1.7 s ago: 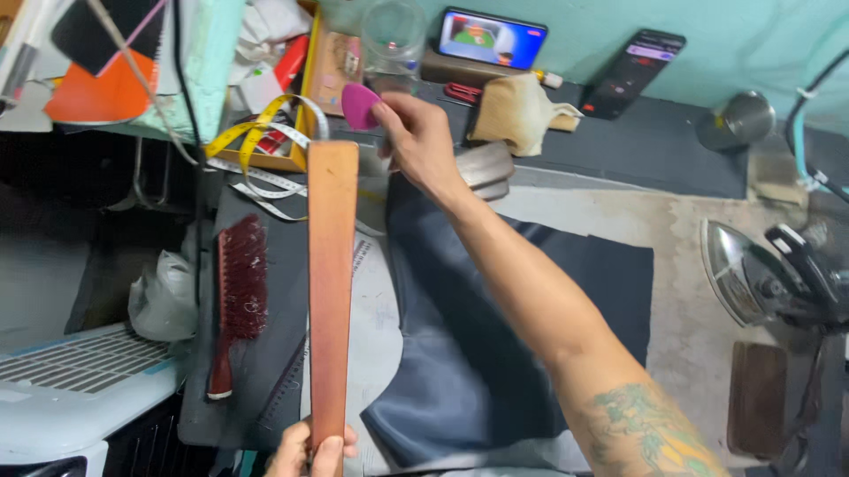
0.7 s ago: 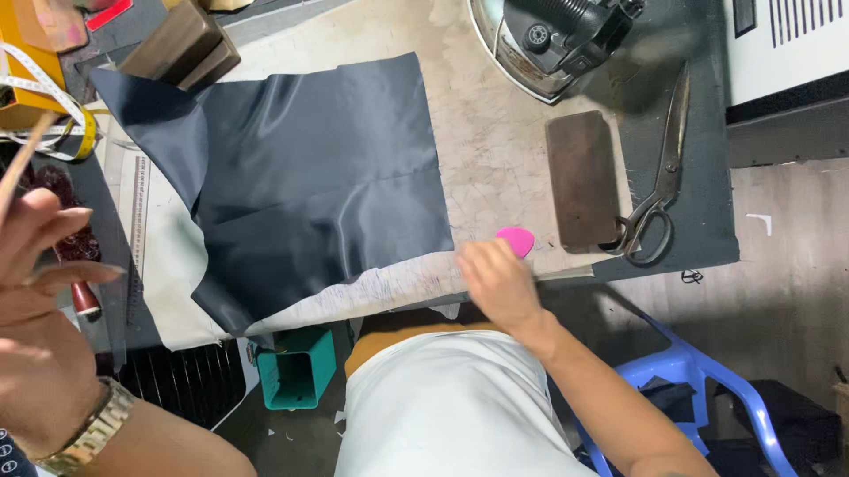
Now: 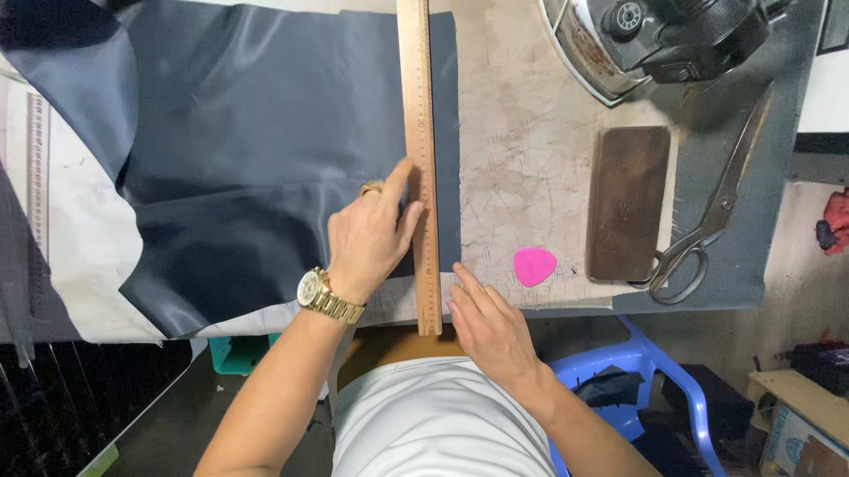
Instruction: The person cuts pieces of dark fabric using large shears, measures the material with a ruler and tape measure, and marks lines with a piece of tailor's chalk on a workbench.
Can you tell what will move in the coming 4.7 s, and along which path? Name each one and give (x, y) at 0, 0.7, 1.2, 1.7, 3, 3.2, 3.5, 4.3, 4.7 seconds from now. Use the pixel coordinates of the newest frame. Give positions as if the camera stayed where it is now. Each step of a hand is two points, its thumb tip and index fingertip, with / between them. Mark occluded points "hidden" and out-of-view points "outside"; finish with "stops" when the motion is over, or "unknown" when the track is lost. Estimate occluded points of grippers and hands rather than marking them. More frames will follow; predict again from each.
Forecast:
wooden ruler: (419, 143) (435, 151) (440, 164) stops
left hand: (418, 205)/(412, 159) (449, 257)/(445, 209) (453, 285)/(450, 238) stops
right hand: (452, 302)/(451, 288) (533, 278)/(549, 262) (527, 283)/(566, 256) (542, 268)/(538, 274) stops

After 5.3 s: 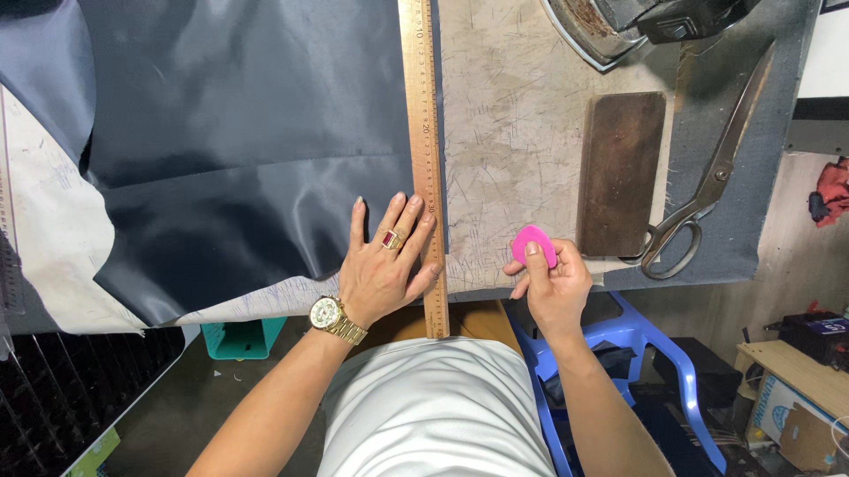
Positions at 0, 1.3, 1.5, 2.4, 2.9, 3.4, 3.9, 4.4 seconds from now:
pink tailor's chalk: (533, 246) (534, 247) (533, 247) (534, 248) (520, 229) outside outside (448, 160)
left hand: (438, 261)/(435, 214) (440, 261)/(435, 213) (440, 261)/(435, 213) (423, 243)/(433, 217) (417, 214)/(425, 146) (415, 182)/(422, 142) (410, 182)/(420, 138) (405, 183)/(418, 145)
right hand: (530, 244)/(530, 251) (529, 243)/(529, 249) (531, 243)/(529, 249) (531, 245)/(529, 251) (514, 225)/(514, 230) outside outside (436, 166)/(435, 151)

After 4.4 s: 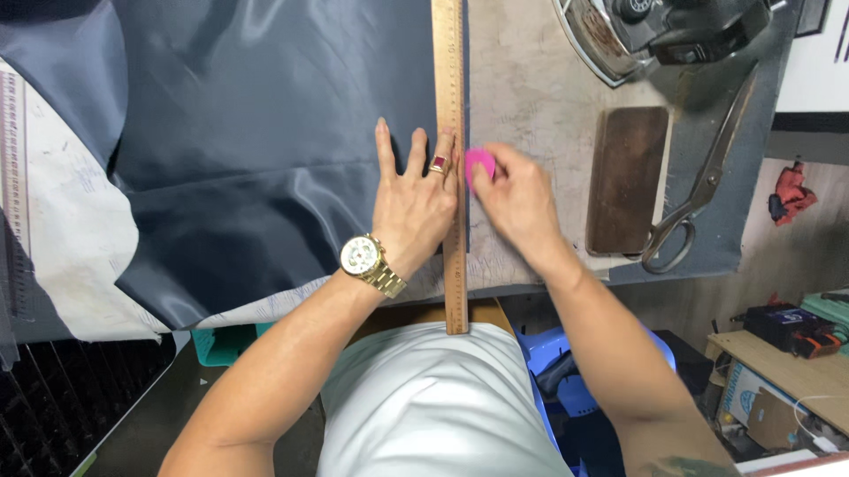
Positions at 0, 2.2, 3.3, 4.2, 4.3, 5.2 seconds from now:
wooden ruler: (451, 143) (533, 168) stops
large metal shears: (704, 183) hidden (700, 193) (568, 365) (526, 377) (478, 337)
left hand: (441, 187)/(452, 151) outside (423, 266)/(430, 251) (422, 254)/(420, 229) (429, 257)/(430, 233) (417, 260)/(420, 232)
right hand: (468, 171)/(466, 157) outside (683, 275)/(702, 249) (564, 407)/(549, 384) (526, 423)/(513, 397) (467, 389)/(468, 366)

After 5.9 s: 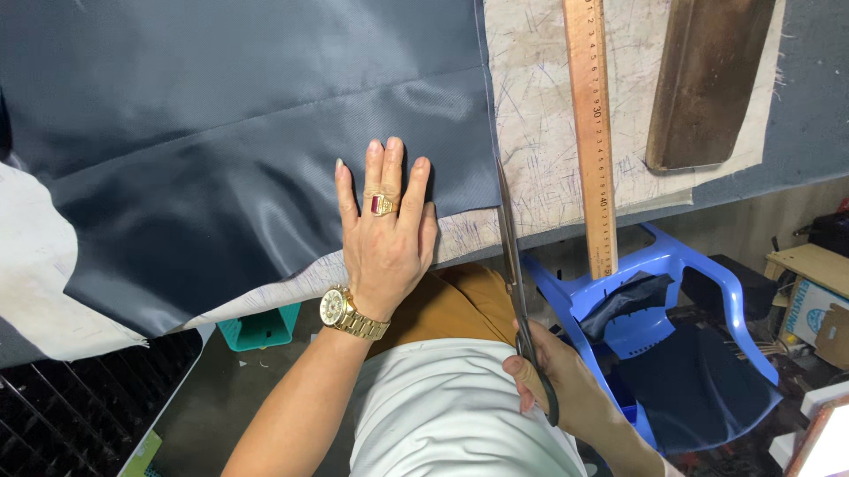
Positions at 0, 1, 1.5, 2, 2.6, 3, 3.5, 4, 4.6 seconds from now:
large metal shears: (515, 281) (518, 267) (517, 268) (510, 251) (513, 248) (511, 239) (515, 234) (507, 211) (507, 210)
left hand: (426, 202)/(424, 161) (479, 194)/(483, 189) (476, 203)/(481, 203) (476, 203)/(483, 202) (483, 205)/(486, 204) (480, 203)/(488, 203) (479, 214)/(483, 209) stops
right hand: (502, 358)/(503, 342) (517, 347)/(507, 323) (512, 350)/(509, 313) (496, 338)/(495, 316) (504, 337)/(499, 305) (491, 321)/(493, 307) (514, 325)/(501, 291) (483, 287)/(487, 273) (490, 294)/(496, 287)

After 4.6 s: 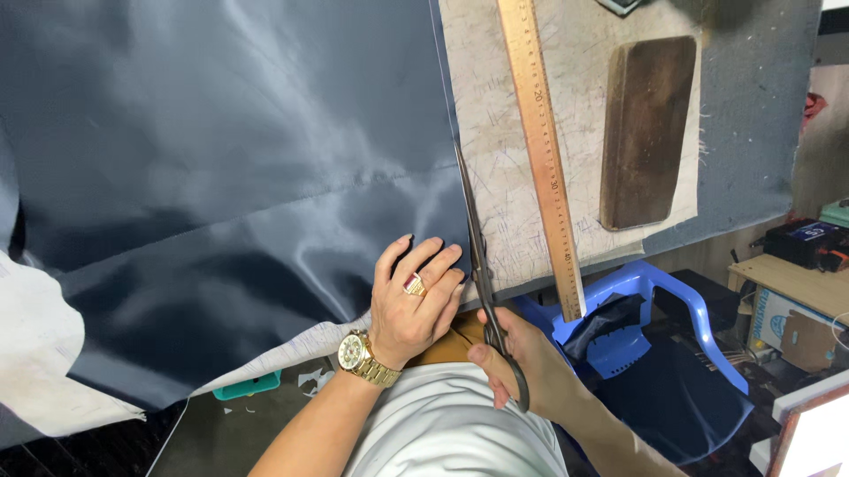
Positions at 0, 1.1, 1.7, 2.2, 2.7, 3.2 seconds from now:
large metal shears: (479, 268) (476, 224) (475, 201) (470, 175) (460, 126) (652, 206)
left hand: (455, 283)/(457, 277) (436, 285)/(442, 281) (432, 287)/(439, 281) (430, 289)/(437, 282) (418, 291)/(429, 284) (455, 223)/(452, 192)
right hand: (468, 348)/(474, 338) (459, 301)/(464, 287) (459, 277)/(460, 267) (441, 245)/(450, 247) (434, 202)/(452, 216) (581, 280)/(591, 250)

